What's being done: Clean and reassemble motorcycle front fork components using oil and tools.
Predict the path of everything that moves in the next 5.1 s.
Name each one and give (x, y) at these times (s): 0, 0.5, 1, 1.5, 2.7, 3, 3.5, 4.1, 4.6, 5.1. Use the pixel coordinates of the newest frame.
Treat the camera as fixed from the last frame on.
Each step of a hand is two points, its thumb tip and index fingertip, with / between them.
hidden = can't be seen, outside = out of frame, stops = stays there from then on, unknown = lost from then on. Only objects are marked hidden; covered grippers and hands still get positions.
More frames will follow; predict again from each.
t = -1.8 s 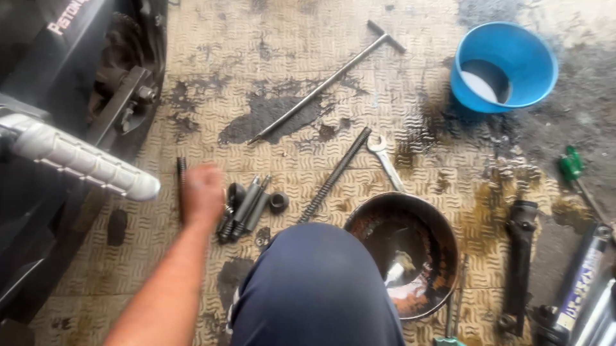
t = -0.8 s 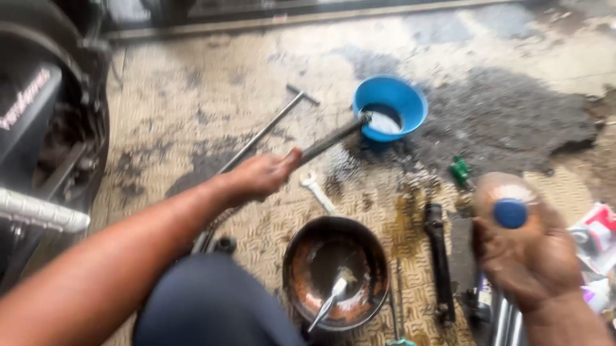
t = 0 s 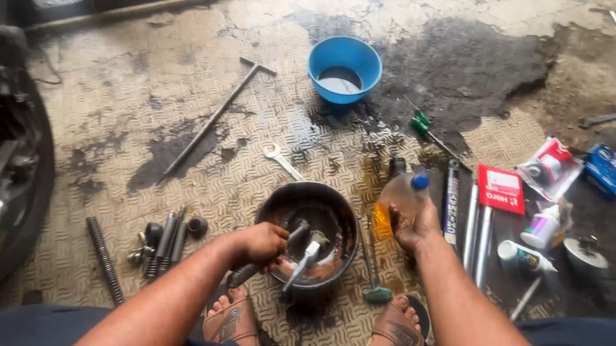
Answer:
long coil fork spring: (269, 254) (252, 245) (243, 214) (269, 200) (265, 214) (264, 215) (281, 210) (264, 190) (282, 199) (274, 189)
small cleaning brush: (303, 262) (303, 262) (313, 238) (320, 196) (332, 225) (330, 218) (342, 216) (318, 187) (335, 225) (322, 190)
left hand: (284, 248)/(288, 244) (274, 231)/(279, 222) (234, 181)/(256, 193) (276, 171)/(286, 186) (256, 194)/(259, 195) (263, 208)/(263, 203) (262, 209)/(263, 201) (276, 173)/(279, 175) (270, 175)/(266, 168) (281, 165)/(288, 164)
right hand: (422, 185)/(399, 193) (368, 241)/(367, 238) (309, 244)/(312, 237) (308, 192)/(299, 188) (331, 222)/(335, 214) (324, 216)/(318, 209) (338, 217)/(339, 210) (300, 184)/(292, 179) (333, 222)/(334, 215) (301, 185)/(299, 179)

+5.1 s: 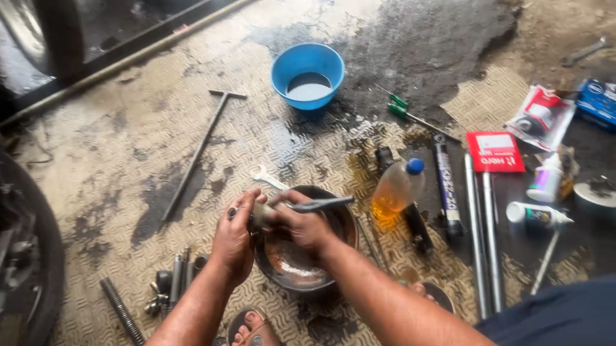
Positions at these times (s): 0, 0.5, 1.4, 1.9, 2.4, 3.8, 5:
long coil fork spring: (252, 219) (246, 220) (236, 227) (246, 228) (254, 231) (247, 237) (251, 215)
small cleaning brush: (303, 208) (291, 223) (288, 208) (291, 226) (315, 229) (313, 237) (287, 214)
left hand: (246, 196)/(259, 192) (238, 195)/(254, 189) (243, 204)/(249, 196) (249, 226)/(248, 198) (257, 229)/(256, 220) (246, 236)/(242, 227) (232, 190)/(259, 184)
right hand: (276, 210)/(273, 204) (261, 221)/(258, 216) (259, 216)/(257, 212) (272, 229)/(270, 225) (311, 235)/(312, 228) (307, 237)/(307, 235) (275, 206)/(269, 204)

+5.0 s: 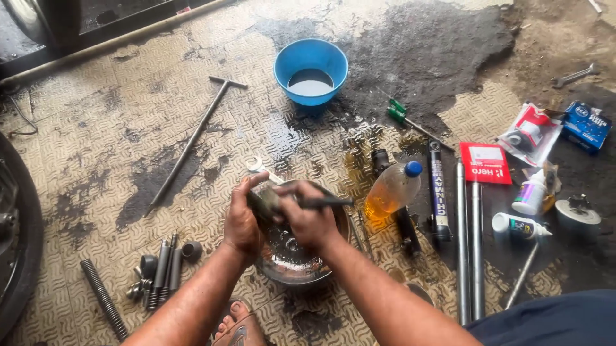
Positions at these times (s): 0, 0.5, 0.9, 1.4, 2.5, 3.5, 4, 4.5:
long coil fork spring: (258, 204) (270, 215) (268, 210) (270, 209) (289, 198) (310, 212) stops
plastic bottle of amber liquid with blue cap: (392, 190) (392, 190) (392, 190) (392, 190) (431, 144) (410, 103) (404, 114) (413, 109)
small cleaning brush: (308, 203) (319, 239) (325, 218) (314, 258) (297, 275) stops
left hand: (242, 177)/(268, 174) (224, 179)/(243, 178) (256, 184)/(243, 195) (256, 179)/(249, 174) (301, 201)/(303, 186) (330, 195)/(326, 183) (326, 199)/(322, 185) (324, 212)/(319, 209)
right hand: (284, 197)/(278, 194) (314, 237)/(317, 232) (311, 216)/(304, 221) (326, 248)/(314, 228) (449, 144)/(423, 162) (338, 169)/(358, 129) (324, 177)/(344, 136) (325, 182)/(338, 149)

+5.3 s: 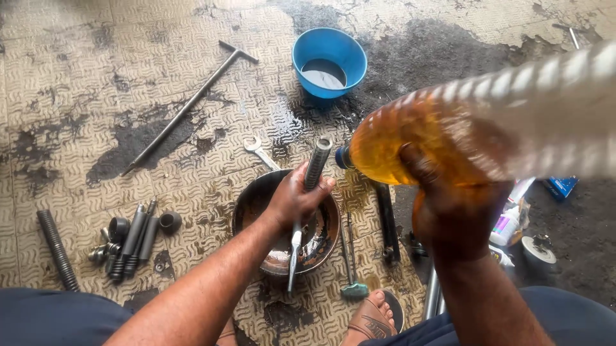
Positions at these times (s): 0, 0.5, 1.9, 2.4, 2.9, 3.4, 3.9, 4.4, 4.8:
long coil fork spring: (312, 181) (306, 170) (304, 143) (293, 133) (289, 131) (318, 160) (315, 159) (313, 155) (301, 150)
plastic bottle of amber liquid with blue cap: (491, 125) (496, 125) (443, 145) (413, 160) (416, 161) (510, 133) (461, 144) (451, 150) (411, 161)
left hand: (332, 181)/(324, 180) (326, 168)/(324, 161) (310, 136)/(319, 137) (289, 124)/(304, 122) (282, 119)/(297, 120) (330, 160)/(318, 153) (330, 158)/(313, 153) (326, 153)/(309, 149) (317, 143)/(294, 143)
right hand: (395, 149)/(423, 124) (386, 170)/(383, 153) (360, 193)/(362, 175) (356, 206)/(344, 194) (360, 206)/(352, 195) (380, 178)/(394, 159) (374, 187)/(387, 166) (375, 187)/(382, 167) (358, 196)/(368, 173)

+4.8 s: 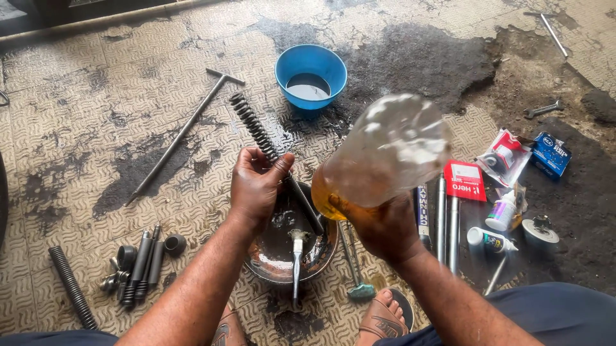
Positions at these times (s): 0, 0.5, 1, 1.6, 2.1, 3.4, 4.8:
long coil fork spring: (277, 163) (273, 160) (313, 184) (323, 200) (316, 195) (312, 178) (303, 168)
plastic bottle of amber liquid with blue cap: (383, 159) (381, 157) (482, 134) (495, 130) (494, 125) (442, 138) (401, 150)
left hand: (291, 155)/(270, 158) (283, 151)/(264, 152) (314, 188)/(315, 173) (314, 212)/(330, 188) (316, 204)/(327, 183) (313, 185)/(319, 157) (305, 174)/(307, 145)
right hand: (333, 200)/(339, 176) (336, 204)/(338, 192) (376, 174)/(376, 159) (406, 170)/(445, 122) (385, 175)/(414, 144) (355, 188)/(372, 164) (348, 194)/(354, 180)

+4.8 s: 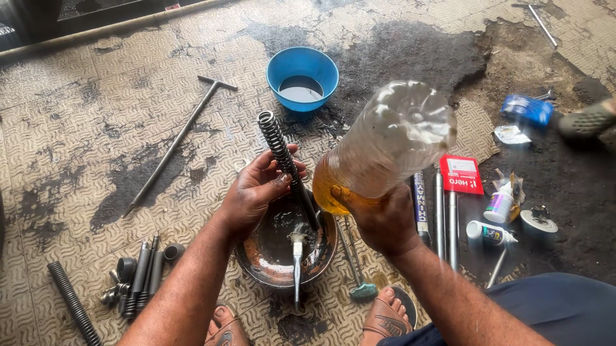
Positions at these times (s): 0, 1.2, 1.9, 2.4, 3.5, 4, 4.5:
long coil fork spring: (289, 170) (282, 195) (249, 189) (98, 183) outside hidden hidden
plastic bottle of amber liquid with blue cap: (387, 147) (371, 194) (383, 214) (369, 196) stops
left hand: (291, 175)/(293, 146) (291, 201)/(285, 184) (253, 183)/(239, 170) (110, 186)/(91, 154) (77, 319)/(35, 321) (196, 306)/(172, 301) (326, 257)/(313, 244)
right hand: (334, 193)/(340, 179) (390, 182)/(363, 193) (401, 191)/(384, 211) (395, 188)/(393, 205) (441, 221)/(444, 207) (575, 236)/(565, 229) unknown

